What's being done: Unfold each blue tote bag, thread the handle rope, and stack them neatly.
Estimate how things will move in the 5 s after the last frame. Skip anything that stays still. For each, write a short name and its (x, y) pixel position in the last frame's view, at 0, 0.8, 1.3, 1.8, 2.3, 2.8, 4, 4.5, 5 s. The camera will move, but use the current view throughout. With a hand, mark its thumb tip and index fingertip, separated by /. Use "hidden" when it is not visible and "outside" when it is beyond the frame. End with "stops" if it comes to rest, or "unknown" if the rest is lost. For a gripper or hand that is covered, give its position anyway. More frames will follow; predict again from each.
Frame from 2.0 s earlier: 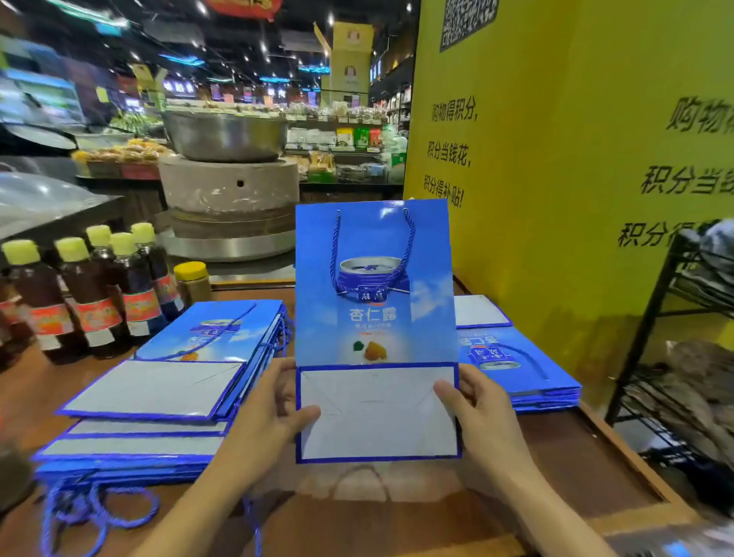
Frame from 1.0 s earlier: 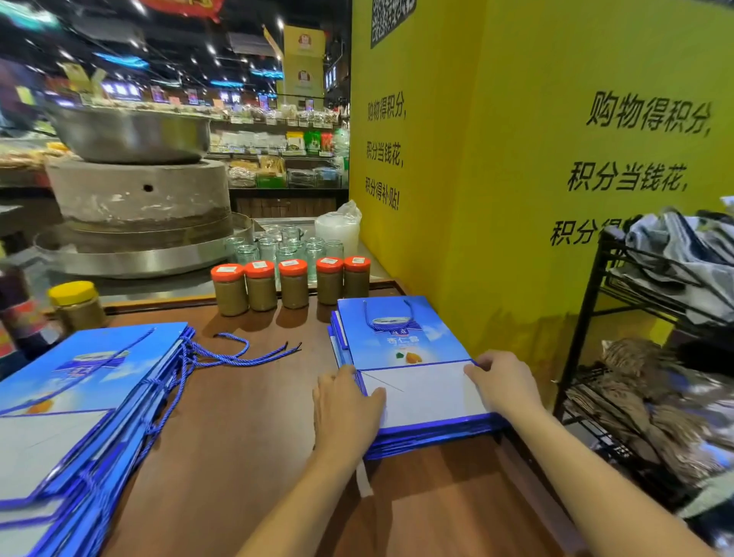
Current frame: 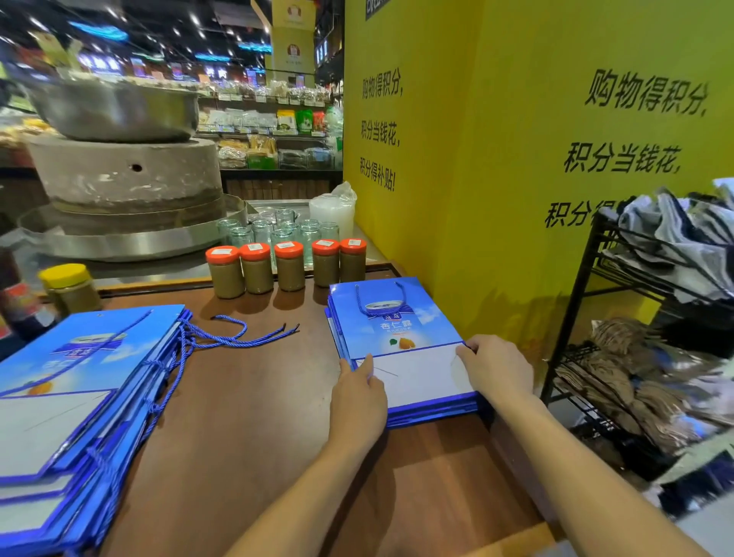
blue paper tote bag: (397, 342) (410, 329) stops
blue paper tote bag: (67, 379) (67, 379) (77, 379) (140, 436) (158, 429) (187, 432) (213, 447) (227, 436) (237, 428)
left hand: (375, 369)/(368, 348) outside outside outside outside (25, 553)/outside outside outside (59, 550)/outside
right hand: (465, 345)/(469, 359) (152, 369)/(168, 384) (50, 407)/(94, 416) (175, 444)/(158, 414) (278, 399)/(278, 395) (302, 436)/(306, 409) (107, 458)/(104, 465) (106, 485)/(81, 485) (91, 496)/(76, 495)

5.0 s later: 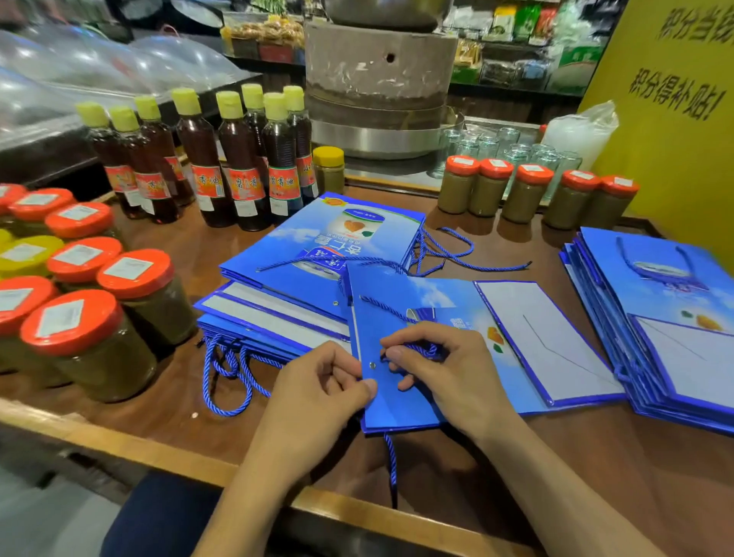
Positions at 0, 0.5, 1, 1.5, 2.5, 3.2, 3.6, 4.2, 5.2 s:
blue paper tote bag: (476, 342) (471, 344) (470, 342) (473, 346) (479, 347) (484, 347) (476, 349) (478, 353) (487, 375)
left hand: (373, 383)/(358, 381) (373, 380)/(357, 391) (385, 384)/(373, 385) (394, 395)/(381, 389) (371, 364)/(371, 376) (382, 383)/(367, 385) (371, 383)/(358, 381) (359, 338)/(341, 303) (338, 385)/(383, 340)
right hand: (393, 351)/(386, 346) (384, 365)/(382, 360) (395, 357)/(379, 325) (397, 362)/(368, 336) (406, 343)/(389, 352) (439, 319)/(415, 340) (472, 328)/(458, 304) (477, 308)/(468, 297) (507, 419)/(539, 442)

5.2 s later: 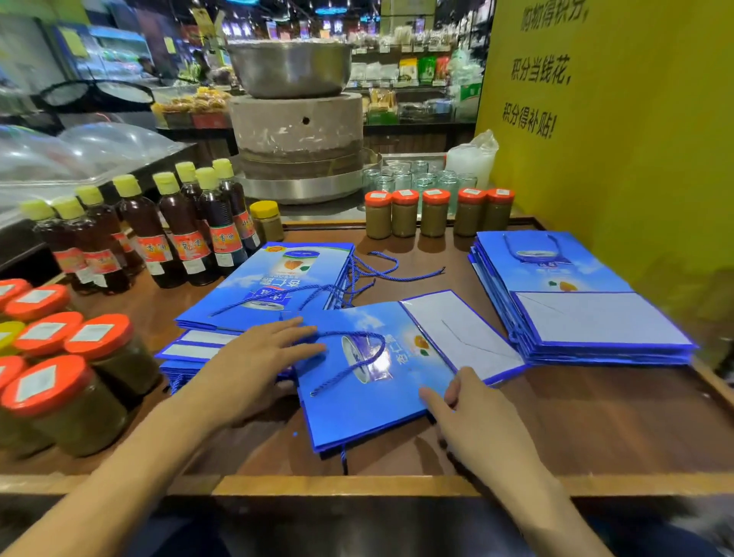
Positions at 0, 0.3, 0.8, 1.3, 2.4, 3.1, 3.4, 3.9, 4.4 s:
blue paper tote bag: (404, 358) (392, 345) (352, 289) (332, 328) (344, 350) (364, 351) (359, 344) stops
left hand: (291, 396)/(321, 350) (264, 363)/(288, 343) (262, 327)/(275, 337) (262, 346)/(264, 347) (262, 360)/(272, 351) (281, 341)/(255, 343) (286, 355)/(269, 361) (289, 354)/(268, 353) (298, 351)/(295, 349)
right hand: (420, 386)/(447, 399) (440, 372)/(457, 347) (338, 368)/(357, 343) (314, 438)/(327, 414) (365, 238)/(370, 234) (293, 324)/(292, 322) (295, 328)/(287, 320) (292, 334)/(287, 329) (291, 319)/(302, 322)

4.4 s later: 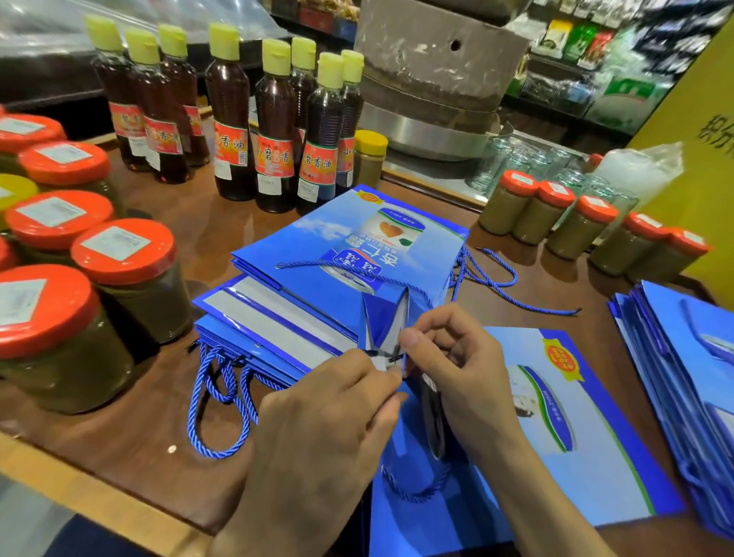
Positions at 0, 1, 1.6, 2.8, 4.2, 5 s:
blue paper tote bag: (505, 425) (519, 438) (521, 448) (504, 439) (524, 461) (654, 449)
left hand: (402, 393)/(397, 387) (384, 370)/(388, 370) (370, 383)/(363, 394) (361, 374)/(361, 321) (387, 368)/(376, 339) (565, 470)/(555, 426)
right hand: (400, 332)/(414, 341) (395, 343)/(399, 344) (384, 349)/(392, 355) (462, 346)/(454, 331) (535, 556)/outside outside

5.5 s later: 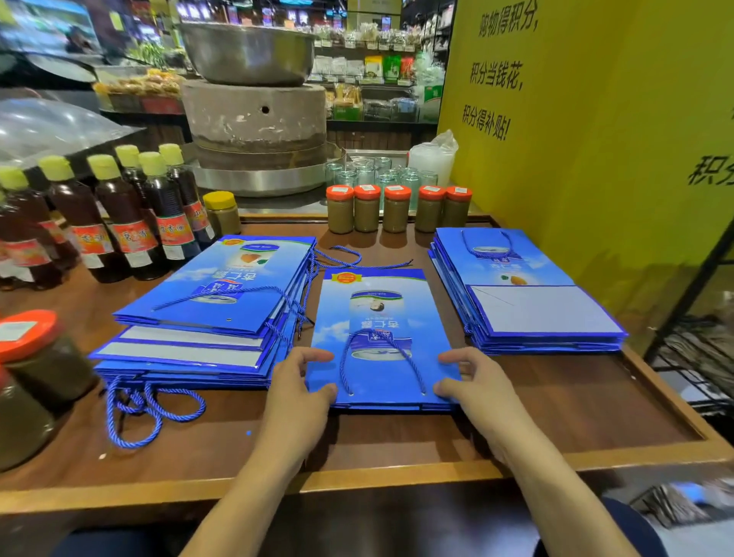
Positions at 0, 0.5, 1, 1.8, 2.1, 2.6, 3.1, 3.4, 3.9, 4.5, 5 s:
blue paper tote bag: (380, 333) (379, 338) (384, 337) (385, 337) (390, 339) (436, 245) (526, 263) (521, 270) (515, 269) (511, 269) (502, 281)
left hand: (333, 383)/(330, 357) (378, 360)/(363, 336) (377, 375)/(359, 356) (375, 410)/(323, 365) (363, 420)/(336, 358) (413, 307)/(399, 259) (536, 301)/(499, 283) (527, 302)/(494, 281) (513, 348)/(494, 293) (516, 280)/(491, 264) (502, 313)/(478, 303)
right hand: (436, 383)/(438, 357) (409, 354)/(414, 325) (406, 360)/(414, 332) (414, 401)/(457, 376) (434, 406)/(463, 370) (491, 288)/(505, 260) (597, 294)/(595, 278) (589, 306)/(590, 292) (594, 292)/(588, 296) (558, 279)/(569, 280) (558, 288)/(560, 300)

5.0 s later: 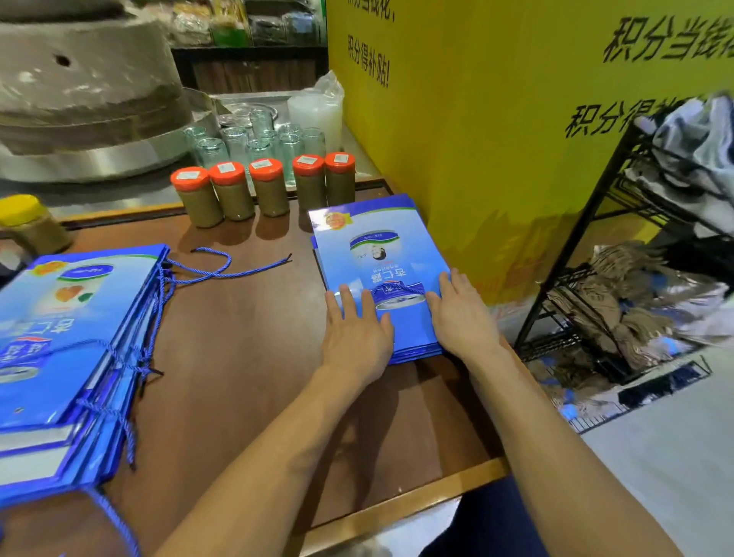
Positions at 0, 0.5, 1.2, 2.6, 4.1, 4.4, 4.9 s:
blue paper tote bag: (52, 327) (52, 327) (63, 333) (193, 314) (212, 310) (215, 310) (218, 306)
left hand: (381, 315)/(362, 300) (294, 250)/(298, 245) outside (111, 387)/(65, 335) (110, 354)/(76, 342) (96, 386)/(121, 364) (114, 369)/(115, 358)
right hand: (433, 283)/(445, 282) (405, 235)/(411, 244) (11, 330)/(96, 322) (223, 380)/(239, 391) (147, 365)/(143, 363) (143, 376)/(138, 377) (141, 370)/(140, 373)

